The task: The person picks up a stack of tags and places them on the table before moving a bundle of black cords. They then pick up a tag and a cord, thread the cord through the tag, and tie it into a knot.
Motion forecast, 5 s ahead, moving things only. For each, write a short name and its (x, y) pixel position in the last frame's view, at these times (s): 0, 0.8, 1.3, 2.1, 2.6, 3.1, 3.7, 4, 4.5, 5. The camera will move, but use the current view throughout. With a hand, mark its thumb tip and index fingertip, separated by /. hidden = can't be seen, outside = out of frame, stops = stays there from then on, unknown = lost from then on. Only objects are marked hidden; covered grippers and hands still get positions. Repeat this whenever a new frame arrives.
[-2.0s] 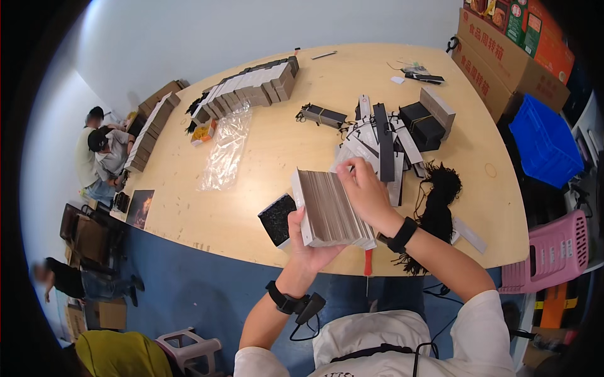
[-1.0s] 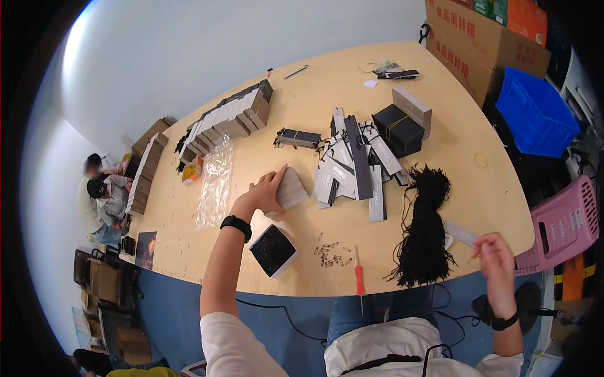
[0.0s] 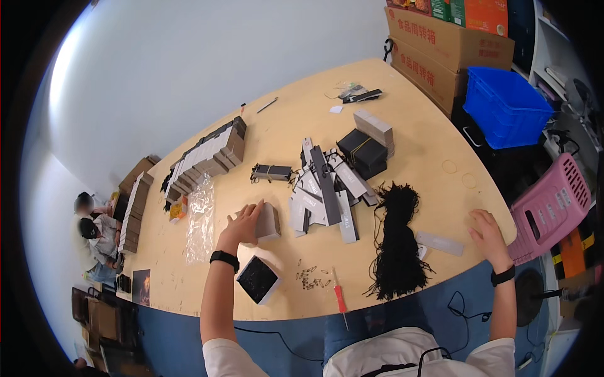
thick stack of black tags: (361, 151) (359, 150) (363, 146) (396, 314) (358, 322) (368, 326) (386, 348) (350, 332) (351, 310) (373, 308)
yellow rubber band: (359, 147) hidden hidden (398, 313) (354, 326) (364, 327) (406, 282) (422, 248) (440, 196) (440, 196)
left hand: (253, 245)/(263, 201) (374, 180)/(364, 141) (353, 153)/(351, 140) (345, 330)/(360, 299) (364, 341)/(375, 316) (371, 346)/(384, 323) (381, 372)/(398, 351) (347, 362)/(364, 334) (348, 337)/(342, 285) (386, 335)/(365, 286)
right hand: (473, 232)/(473, 213) (468, 232)/(471, 222) (471, 230)/(472, 223) (411, 304)/(407, 273) (372, 335)/(374, 314) (388, 319)/(387, 315) (412, 268)/(409, 263) (460, 219)/(462, 205) (386, 319)/(380, 264) (371, 307)/(371, 267)

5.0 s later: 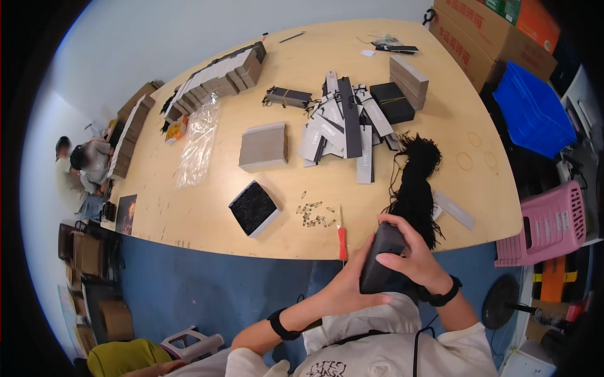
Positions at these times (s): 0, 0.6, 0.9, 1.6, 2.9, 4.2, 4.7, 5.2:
thick stack of black tags: (382, 258) (340, 250) (343, 271) (326, 232) (233, 151) (223, 184) stops
left hand: (385, 294)/(373, 234) (349, 273)/(348, 240) (262, 260)/(317, 249) (312, 258)/(328, 195) (238, 172)/(229, 142) (223, 205)/(214, 193) (223, 205)/(215, 197) (223, 206)/(215, 199)
right hand: (380, 257)/(383, 213) (357, 289)/(363, 230) (366, 294)/(351, 250) (370, 260)/(377, 203) (458, 242)/(460, 226) (465, 227)/(462, 225) stops

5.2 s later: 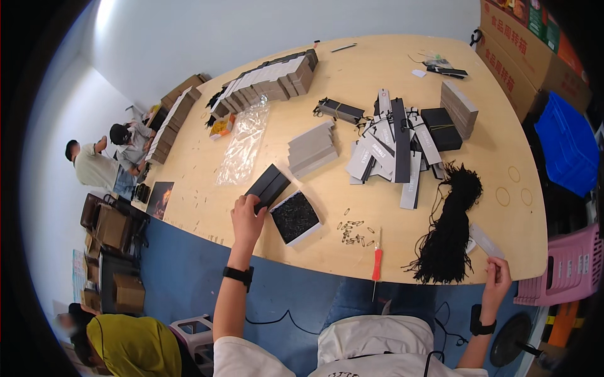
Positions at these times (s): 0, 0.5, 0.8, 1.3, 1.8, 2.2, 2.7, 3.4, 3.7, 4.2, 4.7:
thin stack of black tags: hidden hidden (276, 200) (384, 273) (396, 243) (401, 239) (411, 248) stops
thin stack of gray tags: hidden hidden hidden hidden hidden (306, 158) (359, 266) (417, 255) (432, 249) stops
left hand: (264, 210)/(256, 202) (265, 210)/(260, 201) (265, 217)/(259, 205) (374, 267)/(376, 251) (308, 171)/(307, 162) (307, 168)/(300, 163) (349, 261)/(353, 257) (379, 271)/(379, 243) (383, 267)/(386, 247) (399, 251)/(389, 219) (389, 234)/(383, 228)
right hand: (493, 264)/(490, 260) (493, 265)/(490, 262) (488, 272)/(490, 265) (381, 291)/(394, 265) (395, 261)/(411, 242) (401, 262)/(415, 241) (395, 275)/(412, 242) (415, 274)/(430, 255) (429, 266)/(445, 251) (432, 265)/(447, 248) (444, 265)/(452, 254)

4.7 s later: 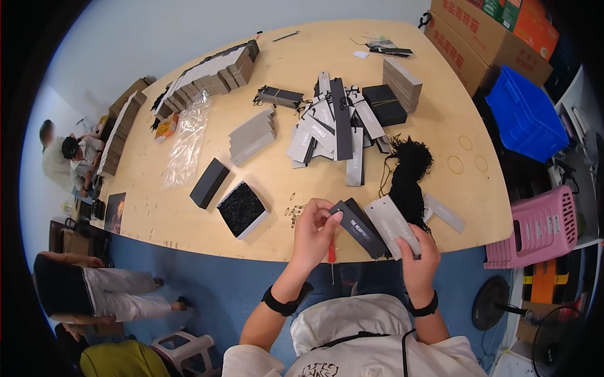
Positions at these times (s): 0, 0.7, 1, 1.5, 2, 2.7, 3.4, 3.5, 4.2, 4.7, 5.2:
gray tag: (396, 224) (349, 298) (343, 298) (340, 290) (340, 287) (333, 266) stops
black tag: (353, 225) (345, 309) (351, 293) hidden hidden hidden hidden hidden hidden hidden hidden
gray and black tag pair: hidden hidden hidden hidden hidden hidden hidden (389, 218) (369, 219) (346, 249) (339, 267)
left hand: (338, 213)/(332, 208) (333, 292)/(331, 285) (334, 290)/(329, 282) (334, 286)/(328, 284) (332, 286)/(329, 280) (323, 266)/(320, 258) (312, 260)/(312, 252) (312, 263)/(311, 256) (310, 269)/(309, 261) (339, 272)/(335, 250) (326, 284)/(324, 262)
right hand: (402, 238)/(408, 225) (355, 309)/(360, 306) (351, 308)/(353, 306) (345, 299)/(350, 298) (344, 293)/(350, 289) (394, 247)/(404, 230) (395, 248)/(406, 232) (395, 245)/(406, 231) (380, 243)/(387, 229) (366, 277)/(368, 258) (362, 289)/(367, 268)

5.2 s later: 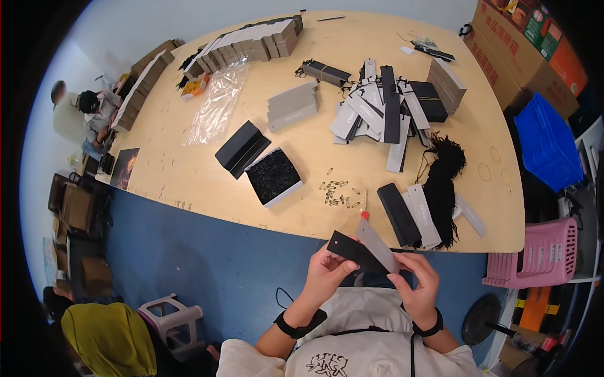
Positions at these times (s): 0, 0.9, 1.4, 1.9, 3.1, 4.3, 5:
gray and black tag pair: (369, 251) (360, 277) (357, 276) (359, 273) (360, 251) stops
left hand: (354, 267)/(354, 244) (353, 276)/(352, 276) (353, 271)/(351, 264) (353, 270)/(354, 261) (347, 252)/(346, 250) (342, 256)/(342, 253) (345, 251)/(346, 248)
right hand: (388, 276)/(397, 255) (367, 288)/(373, 284) (359, 287)/(365, 283) (360, 283)/(368, 279) (397, 223)/(408, 205) (394, 227)/(408, 208) (404, 225)/(415, 206)

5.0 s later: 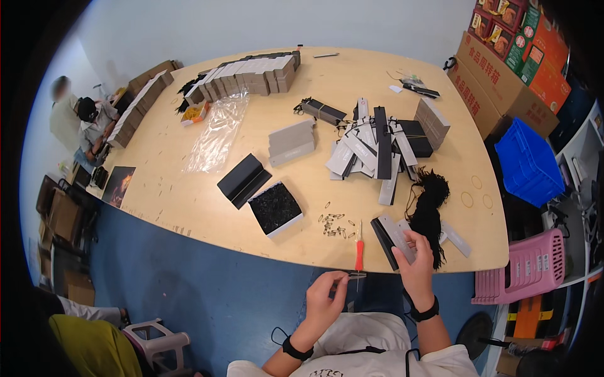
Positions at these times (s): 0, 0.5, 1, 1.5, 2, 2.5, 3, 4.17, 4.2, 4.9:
gray and black tag pair: (396, 237) (359, 276) (363, 292) (362, 305) (354, 298) (354, 283) (355, 278) stops
gray and black tag pair: hidden hidden hidden hidden hidden hidden (409, 237) (397, 236) (397, 236) (385, 244)
left hand: (344, 276)/(344, 274) (354, 284)/(353, 260) (356, 297)/(357, 274) (353, 307)/(350, 299) (347, 294)/(346, 291) (347, 283)/(346, 280) (347, 281)/(344, 277) (335, 280)/(336, 277) stops
right hand: (396, 252)/(406, 234) (374, 290)/(376, 270) (365, 311)/(372, 287) (365, 311)/(369, 307) (353, 304)/(359, 298) (402, 262)/(410, 252) (411, 254)/(418, 243) (396, 253)/(403, 241) (396, 253)/(404, 241) (395, 265)/(395, 254)

